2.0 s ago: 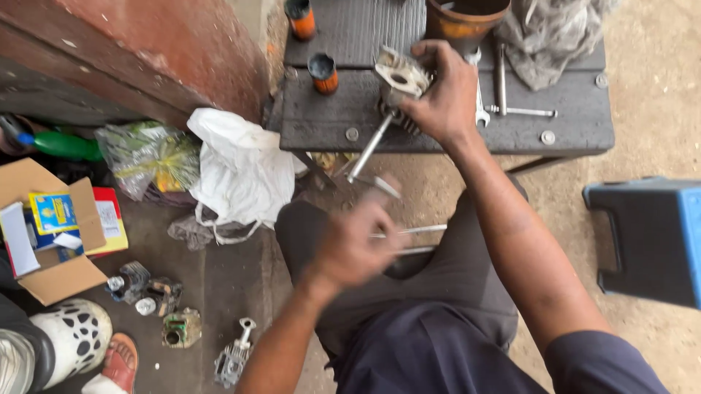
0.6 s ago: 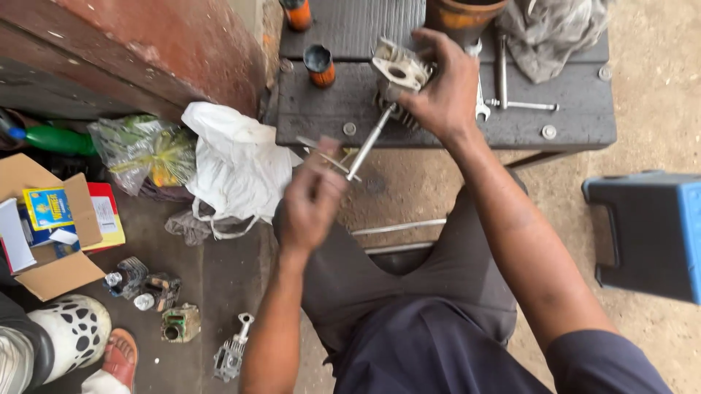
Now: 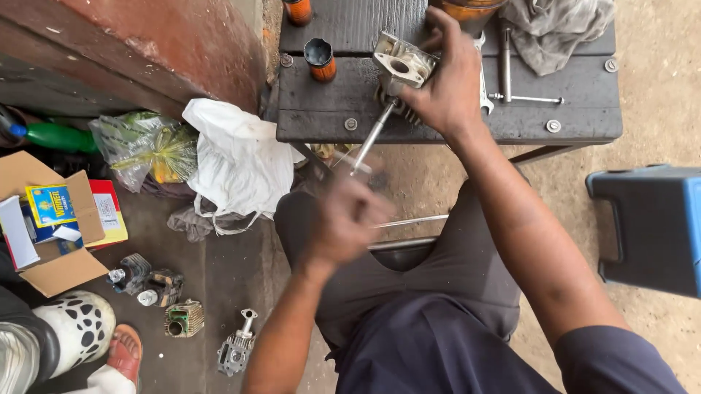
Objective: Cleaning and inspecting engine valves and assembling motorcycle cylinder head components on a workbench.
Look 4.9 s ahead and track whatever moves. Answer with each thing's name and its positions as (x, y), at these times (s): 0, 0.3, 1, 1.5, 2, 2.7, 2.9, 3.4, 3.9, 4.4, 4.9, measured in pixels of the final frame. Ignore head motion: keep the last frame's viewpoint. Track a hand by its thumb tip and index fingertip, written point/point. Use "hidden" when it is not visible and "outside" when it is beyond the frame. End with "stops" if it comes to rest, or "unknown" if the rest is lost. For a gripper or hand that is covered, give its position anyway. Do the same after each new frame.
steel T-handle socket wrench: (367, 146) (366, 145) (368, 144) (369, 152) (374, 153) (374, 157) (372, 165) (374, 169) (378, 157) stops
left hand: (350, 182)/(344, 157) (391, 218)/(391, 185) (388, 213)/(388, 184) (347, 176)/(348, 161) (384, 204)/(377, 167) (377, 165)/(367, 146) (366, 171)/(375, 170) (367, 172)/(380, 173) (374, 159)/(389, 165) (376, 159)/(389, 165) (362, 151)/(388, 165)
right hand: (394, 82)/(432, 13) (399, 75)/(428, 14) (398, 73)/(436, 17) (402, 74)/(432, 28) (400, 80)/(428, 37) (386, 85)/(430, 22) (388, 92)/(422, 32) (385, 101)/(423, 37) (396, 93)/(431, 33) (398, 101)/(423, 25) (404, 92)/(435, 23)

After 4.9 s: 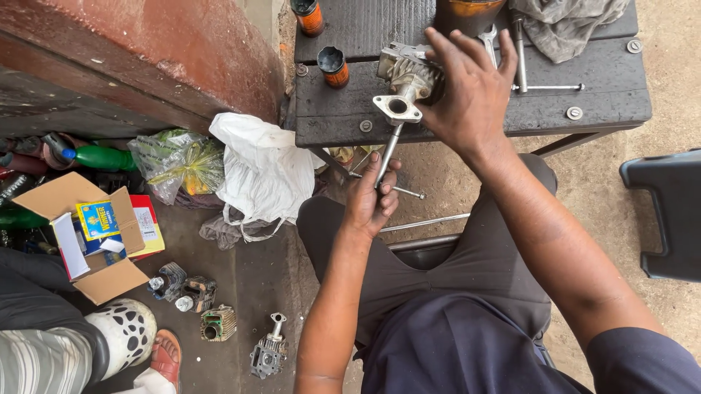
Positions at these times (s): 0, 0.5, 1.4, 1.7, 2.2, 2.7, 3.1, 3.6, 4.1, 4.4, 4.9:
steel T-handle socket wrench: (387, 159) (388, 159) (383, 158) (382, 153) (378, 155) (376, 154) stops
left hand: (371, 156)/(398, 168) (372, 156)/(398, 168) (381, 177)/(402, 185) (386, 175)/(386, 187) (369, 189)/(353, 153) (405, 235)/(382, 188) (406, 221)/(389, 180) (382, 213)/(359, 179) (363, 200)/(356, 165) (382, 214)/(377, 171) (354, 189)/(360, 174)
right hand: (408, 96)/(433, 28) (404, 102)/(434, 9) (389, 102)/(415, 22) (381, 84)/(418, 21) (382, 80)/(416, 25) (381, 77)/(414, 32) (378, 79)/(422, 23) (389, 82)/(423, 20) (405, 87)/(418, 27) (396, 87)/(419, 27) (391, 84)/(425, 22)

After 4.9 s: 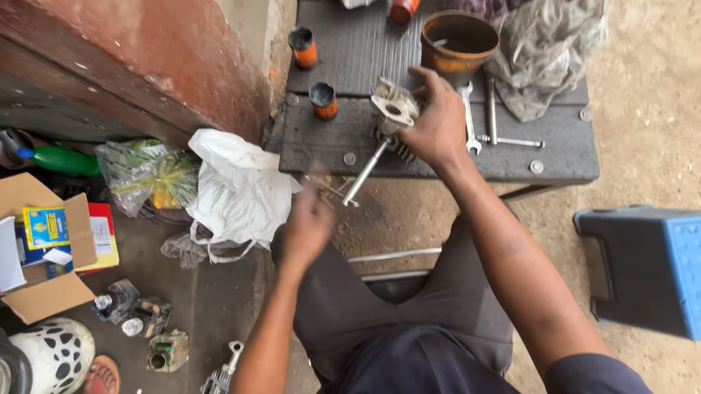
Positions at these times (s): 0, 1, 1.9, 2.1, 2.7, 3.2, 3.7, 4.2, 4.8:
left hand: (341, 211)/(348, 197) (340, 214)/(338, 185) (371, 249)/(372, 202) (371, 239)/(371, 211) (351, 213)/(346, 197) (384, 245)/(375, 223) (339, 211)/(325, 177) (378, 245)/(375, 228) (364, 230)/(364, 201)
right hand: (382, 117)/(414, 67) (387, 121)/(406, 77) (390, 120)/(407, 74) (388, 117)/(406, 73) (394, 121)/(406, 79) (378, 119)/(415, 56) (386, 119)/(408, 69) stops

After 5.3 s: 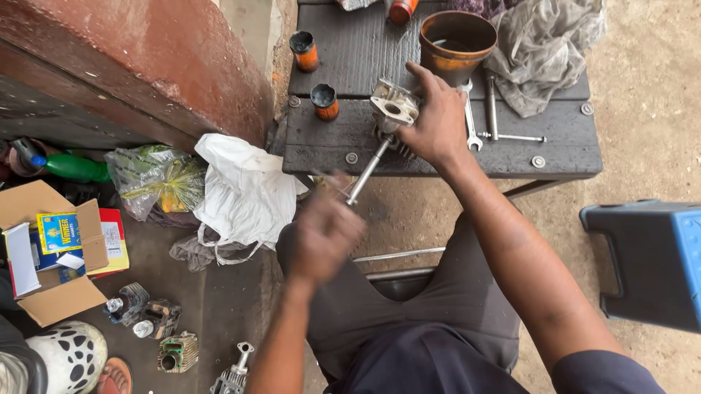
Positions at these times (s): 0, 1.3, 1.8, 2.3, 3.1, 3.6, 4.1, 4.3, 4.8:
left hand: (370, 231)/(365, 187) (382, 252)/(374, 198) (337, 208)/(322, 173) (370, 242)/(368, 229) (342, 213)/(335, 186) (384, 248)/(383, 218) (343, 215)/(332, 183) (365, 231)/(359, 185) (349, 224)/(346, 188)
right hand: (387, 120)/(413, 64) (386, 129)/(406, 75) (384, 121)/(413, 67) (385, 124)/(407, 73) (392, 124)/(418, 56) (384, 123)/(411, 64) (381, 124)/(412, 74) stops

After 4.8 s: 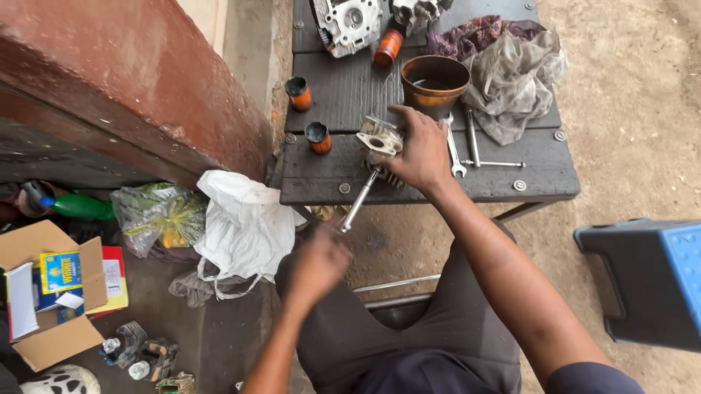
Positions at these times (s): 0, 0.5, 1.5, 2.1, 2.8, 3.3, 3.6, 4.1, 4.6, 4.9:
left hand: (344, 249)/(340, 215) (366, 268)/(366, 227) (374, 270)/(362, 226) (360, 253)/(353, 234) (372, 271)/(368, 243) (344, 245)/(339, 221) (356, 257)/(347, 217) (362, 263)/(354, 232) (367, 265)/(366, 260) (369, 268)/(364, 243)

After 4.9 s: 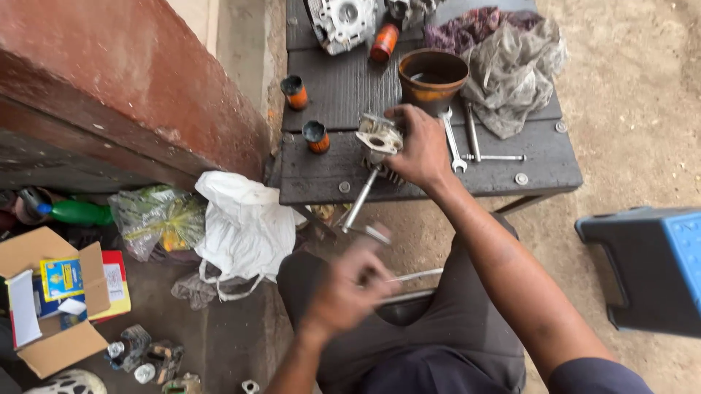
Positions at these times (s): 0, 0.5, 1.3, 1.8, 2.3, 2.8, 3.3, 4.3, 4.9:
left hand: (370, 264)/(365, 239) (347, 247)/(338, 214) (386, 276)/(385, 249) (326, 233)/(320, 207) (370, 266)/(367, 242) (334, 245)/(326, 219) (365, 265)/(365, 241) (380, 282)/(380, 248) (361, 260)/(362, 235)
right hand: (374, 150)/(392, 115) (373, 153)/(391, 117) (374, 148)/(389, 106) (373, 149)/(390, 114) (372, 155)/(387, 110) (372, 157)/(398, 123) (371, 156)/(400, 131) (373, 158)/(398, 130) (375, 158)/(401, 120)

